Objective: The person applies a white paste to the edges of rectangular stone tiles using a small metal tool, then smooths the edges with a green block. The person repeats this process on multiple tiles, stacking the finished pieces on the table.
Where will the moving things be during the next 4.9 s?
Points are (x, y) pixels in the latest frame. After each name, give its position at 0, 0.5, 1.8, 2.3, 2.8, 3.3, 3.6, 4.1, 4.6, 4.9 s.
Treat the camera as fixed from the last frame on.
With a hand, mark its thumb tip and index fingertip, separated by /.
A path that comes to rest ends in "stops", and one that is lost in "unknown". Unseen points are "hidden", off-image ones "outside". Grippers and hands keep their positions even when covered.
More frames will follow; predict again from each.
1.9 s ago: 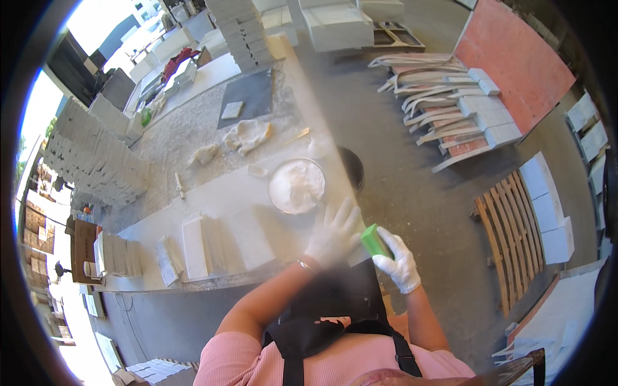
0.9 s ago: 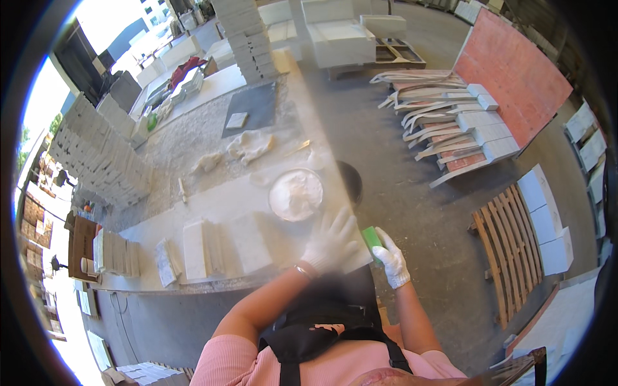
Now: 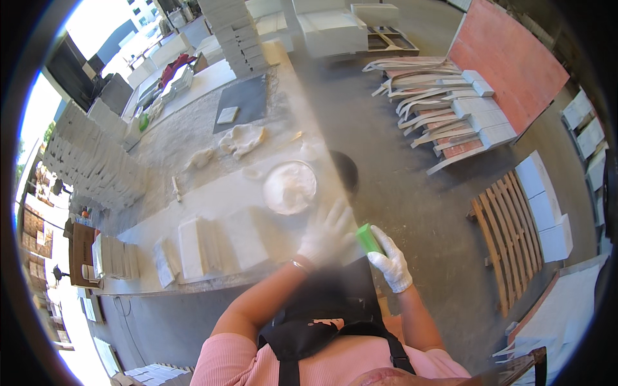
green block: (369, 240) (369, 231) (367, 217) (327, 220) stops
small metal spatula: hidden hidden hidden hidden (307, 196) (307, 196) (307, 196) (307, 196) (306, 191) (317, 187)
white marble tile: (348, 247) (349, 247) (343, 254) (333, 255) (342, 270) (339, 287) (327, 287) (307, 275) (305, 246) (301, 234)
left hand: (349, 239)/(349, 211) (349, 238)/(349, 210) (348, 282)/(340, 231) (335, 280)/(319, 235) (340, 289)/(332, 246) (342, 314)/(336, 260) (334, 324)/(334, 265) (312, 297)/(324, 262) (303, 256)/(307, 237) (299, 244)/(303, 224)
right hand: (374, 250)/(378, 224) (369, 244)/(372, 221) (368, 231)/(378, 207) (337, 258)/(348, 219) (367, 236)/(356, 225) (353, 243)/(347, 247) (364, 245)/(352, 250) (343, 242)/(339, 236) (306, 204)/(308, 188) (332, 192)/(328, 178)

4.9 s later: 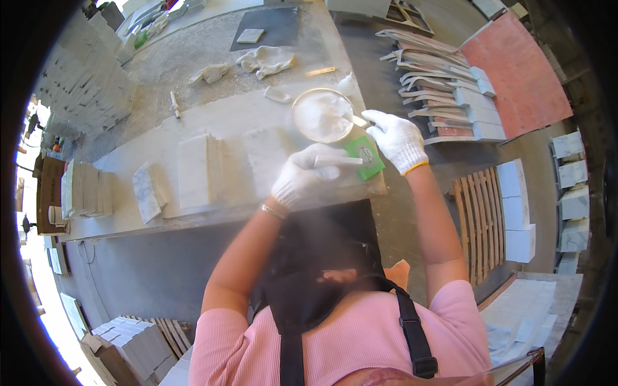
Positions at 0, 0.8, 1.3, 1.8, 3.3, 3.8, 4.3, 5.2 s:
small metal spatula: (356, 121) (334, 160) (334, 157) (322, 164) (310, 163) (368, 127) (347, 133) (349, 137)
white marble tile: (339, 164) (329, 166) (331, 167) (321, 171) (315, 181) (330, 178) (315, 200) (322, 199)
left hand: (338, 174)/(341, 154) (331, 178)/(335, 158) (331, 172)/(332, 155) (332, 174)/(331, 157) (329, 182)/(330, 165) (334, 172)/(334, 158) (311, 173)/(315, 165) (321, 174)/(327, 166)
right hand: (370, 129)/(367, 115) (357, 159)/(345, 149) (360, 161)/(351, 150) (343, 175)/(336, 155) (328, 183)/(327, 165) (383, 142)/(382, 129) (356, 131)/(357, 118) (334, 226)/(345, 182)

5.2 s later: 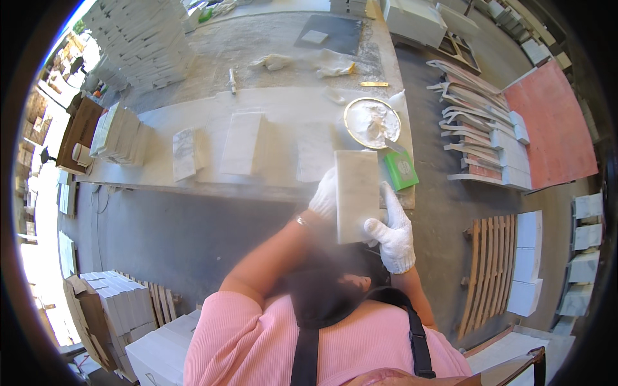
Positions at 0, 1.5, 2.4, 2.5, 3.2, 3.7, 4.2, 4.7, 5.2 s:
white marble tile: (358, 196) (356, 197) (340, 183) (340, 181) (266, 146) (242, 141) stops
left hand: (363, 171)/(369, 166) (340, 186)/(350, 181) (318, 173)/(332, 170) (314, 170)/(329, 167) (240, 132)/(256, 125) (231, 119)/(229, 117) (259, 164)/(226, 134) (279, 174)/(262, 141) (325, 138)/(317, 116)
right hand: (364, 223)/(381, 186) (366, 233)/(404, 182) (344, 231)/(341, 205) (346, 236)/(342, 213) (381, 223)/(377, 207) (374, 228)/(373, 211) (364, 222)/(361, 206) (349, 193)/(350, 176) (353, 199)/(355, 182)

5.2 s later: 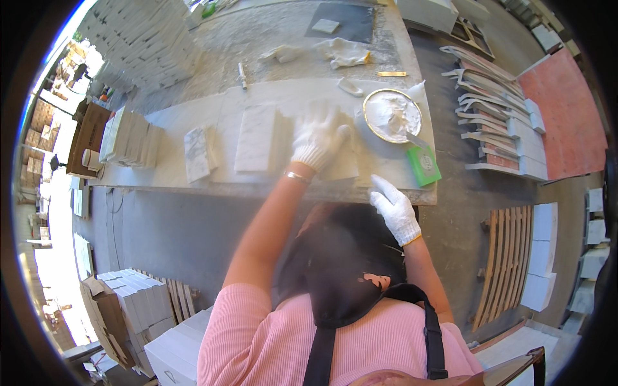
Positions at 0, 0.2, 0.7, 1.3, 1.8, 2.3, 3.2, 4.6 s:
grey-veined marble tile: (338, 151) (338, 151) (341, 157) (345, 209) (359, 223) (219, 171) (203, 155) (195, 159)
left hand: (344, 133)/(334, 109) (328, 160)/(315, 138) (317, 193)/(313, 171) (339, 216)/(342, 202) (352, 230)/(357, 211) (213, 173)/(211, 154) (218, 153)/(190, 135) (327, 185)/(335, 150)
right hand: (374, 195)/(375, 177) (368, 188)/(369, 170) (367, 182)/(361, 185) (364, 238)/(360, 229) (370, 216)/(368, 202) (394, 183)/(395, 174) (387, 200)/(386, 191) (376, 205)/(374, 196)

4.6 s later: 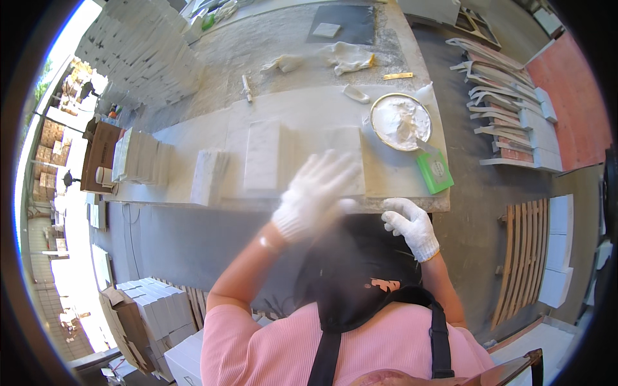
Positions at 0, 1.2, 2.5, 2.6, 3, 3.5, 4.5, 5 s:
grey-veined marble tile: (344, 157) (350, 172) (378, 206) (376, 206) (381, 217) (381, 218) (378, 209) (377, 208)
left hand: (337, 198)/(343, 162) (333, 229)/(333, 211) (360, 218)/(370, 197) (343, 200)/(367, 191) (334, 187)/(384, 191) (333, 189)/(385, 193) (323, 184)/(378, 183) (322, 185)/(376, 183)
right hand: (388, 215)/(386, 204) (368, 190)/(367, 190) (416, 202)/(400, 206) (410, 212)/(398, 214) (401, 238)/(395, 238) (407, 220)/(398, 227) (404, 246)/(406, 215) (390, 254)/(408, 207)

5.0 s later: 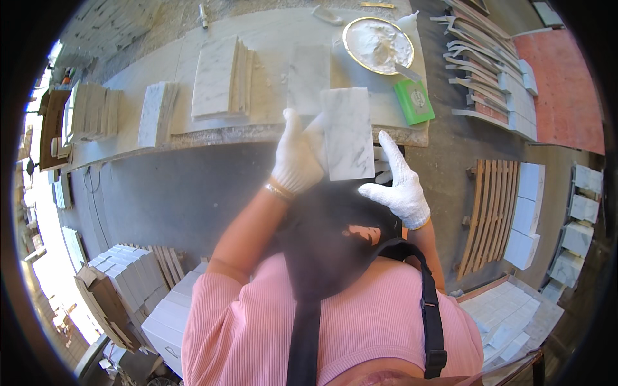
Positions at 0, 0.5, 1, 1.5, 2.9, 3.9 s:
small metal spatula: (408, 72) (408, 72) (408, 72) (408, 72) (404, 70) (400, 56)
grey-veined marble tile: (349, 134) (347, 133) (351, 139) (361, 153) (359, 108) (364, 92)
left hand: (283, 106)/(347, 107) (283, 105)/(345, 105) (334, 132)/(353, 110) (358, 157)/(368, 125) (354, 104)/(352, 92) (362, 69)/(365, 76)
right hand: (363, 189)/(383, 137) (350, 189)/(380, 128) (367, 188)/(395, 138) (386, 136)/(413, 100) (408, 75)/(417, 65) (411, 61)/(408, 58)

